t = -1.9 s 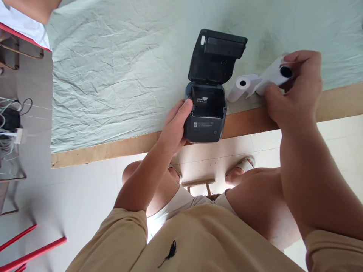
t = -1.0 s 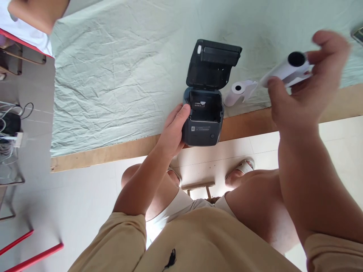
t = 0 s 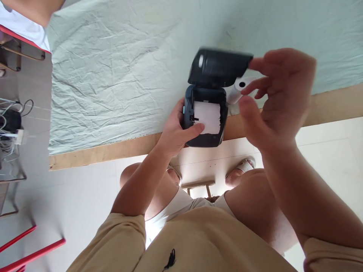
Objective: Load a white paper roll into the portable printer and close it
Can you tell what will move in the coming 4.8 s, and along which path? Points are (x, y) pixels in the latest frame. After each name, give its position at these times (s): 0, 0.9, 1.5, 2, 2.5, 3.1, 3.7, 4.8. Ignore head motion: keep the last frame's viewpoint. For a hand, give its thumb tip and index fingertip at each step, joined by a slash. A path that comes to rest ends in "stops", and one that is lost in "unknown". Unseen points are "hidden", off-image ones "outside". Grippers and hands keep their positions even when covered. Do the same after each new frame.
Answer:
thin white paper roll with wide black core: (207, 115) (208, 111) (209, 109) (217, 109) (302, 67) (285, 69) stops
thick white paper roll with small core: (237, 90) (237, 90) (237, 90) (237, 90) (237, 90) (239, 92) (216, 103) hidden
left hand: (214, 119)/(199, 101) (181, 92)/(195, 104) (198, 97)/(201, 108) (195, 98)/(198, 101) (193, 98)/(196, 100) (192, 99)/(196, 99) (200, 103)/(201, 97) (202, 106)/(200, 105)
right hand: (243, 100)/(253, 67) (211, 122)/(235, 115) (232, 93)/(238, 100) (212, 114)/(208, 100) (267, 79)/(271, 66) (226, 102)/(232, 77) (217, 100)/(204, 96) (208, 117)/(210, 88)

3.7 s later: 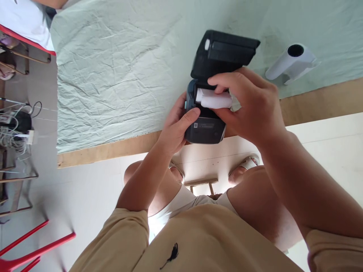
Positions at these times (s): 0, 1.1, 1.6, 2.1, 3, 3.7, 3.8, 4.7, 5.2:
thin white paper roll with wide black core: (287, 62) (287, 62) (287, 62) (287, 62) (287, 62) (288, 48) (302, 52) (295, 59) (273, 83)
thick white paper roll with small core: (216, 99) hidden hidden (208, 105) (271, 74) (243, 80) stops
left hand: (199, 99)/(201, 94) (201, 103)/(200, 102) (175, 86)/(200, 98) (183, 85)/(200, 101) (188, 92)/(200, 106) stops
right hand: (217, 96)/(204, 93) (209, 114)/(210, 84) unknown

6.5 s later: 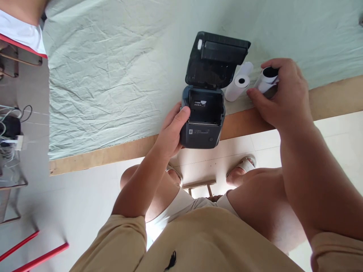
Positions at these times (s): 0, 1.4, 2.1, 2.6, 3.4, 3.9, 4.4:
thin white paper roll with wide black core: (266, 81) (201, 114) hidden hidden (207, 115) (270, 81) (288, 69)
left hand: (185, 95)/(198, 108) (200, 119)/(193, 94) (199, 111)/(195, 106) (176, 93)/(193, 106) (195, 103)/(200, 109) (183, 100)/(196, 112) (188, 98)/(197, 108)
right hand: (247, 98)/(256, 69) (206, 123)/(205, 129) unknown

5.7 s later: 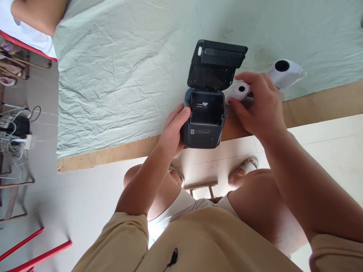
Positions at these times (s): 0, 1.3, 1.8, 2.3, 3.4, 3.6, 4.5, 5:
thick white paper roll with small core: (238, 92) (207, 109) (207, 119) hidden hidden (206, 110) (251, 83) (236, 89)
left hand: (188, 101)/(198, 110) (196, 106)/(201, 109) (206, 124)/(196, 95) (203, 122)/(198, 101) unknown
right hand: (229, 104)/(229, 81) (215, 107)/(211, 113) (229, 105)/(235, 79) (211, 116)/(211, 90) (230, 101)/(234, 92) (235, 94)/(234, 92) (230, 94)/(233, 87) (256, 91)/(261, 64)

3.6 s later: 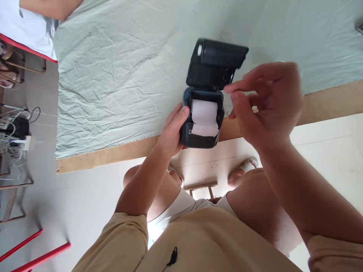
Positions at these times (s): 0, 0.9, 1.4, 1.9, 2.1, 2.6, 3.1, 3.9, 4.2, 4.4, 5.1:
thin white paper roll with wide black core: (273, 77) (273, 77) (273, 77) (265, 77) (268, 77) (271, 78) (266, 68) (206, 116) (206, 118) (206, 117) (204, 112)
thick white paper roll with small core: (204, 110) (249, 85) (233, 90) stops
left hand: (184, 97)/(197, 109) (186, 98)/(193, 102) (189, 98)/(192, 101) (186, 99)/(192, 101) (188, 99)/(193, 103) (188, 98)/(193, 104) (194, 101)/(194, 101) (207, 123)/(199, 103) (207, 132)/(198, 102) (210, 127)/(198, 104) (185, 96)/(195, 103)
right hand: (232, 95)/(231, 93) (228, 95)/(231, 88) (253, 92)/(258, 65) (258, 93)/(259, 69) (257, 92)/(263, 64) (260, 92)/(266, 61) (246, 96)/(272, 47) (224, 116)/(215, 110) (242, 105)/(245, 85) (218, 111)/(238, 123) (211, 119)/(234, 122)

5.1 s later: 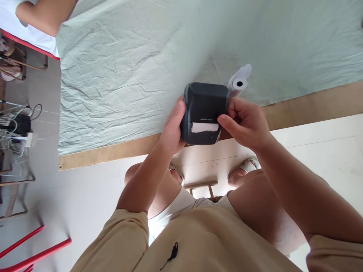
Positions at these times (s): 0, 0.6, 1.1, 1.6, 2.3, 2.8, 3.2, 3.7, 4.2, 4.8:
thin white paper roll with wide black core: (207, 110) (205, 106) (212, 114) (287, 74) (275, 76) stops
thick white paper roll with small core: (237, 86) (237, 86) (237, 86) (237, 86) (238, 93) (235, 92) (236, 95) (242, 92) (208, 112) hidden
left hand: (187, 94)/(197, 101) (181, 93)/(200, 105) (196, 98)/(201, 115) (190, 96)/(200, 109) (189, 97)/(200, 110) (190, 97)/(201, 110) (188, 94)/(200, 107) (197, 101)/(202, 108) (197, 104)/(198, 101) (207, 122)/(196, 93)
right hand: (213, 117)/(236, 120) (228, 96)/(242, 108) (217, 119)/(208, 105) (261, 80)/(267, 78) (231, 105)/(230, 82) (229, 105)/(227, 86) (227, 105)/(226, 85) (226, 106)/(242, 83) (212, 118)/(209, 120) (236, 103)/(235, 77)

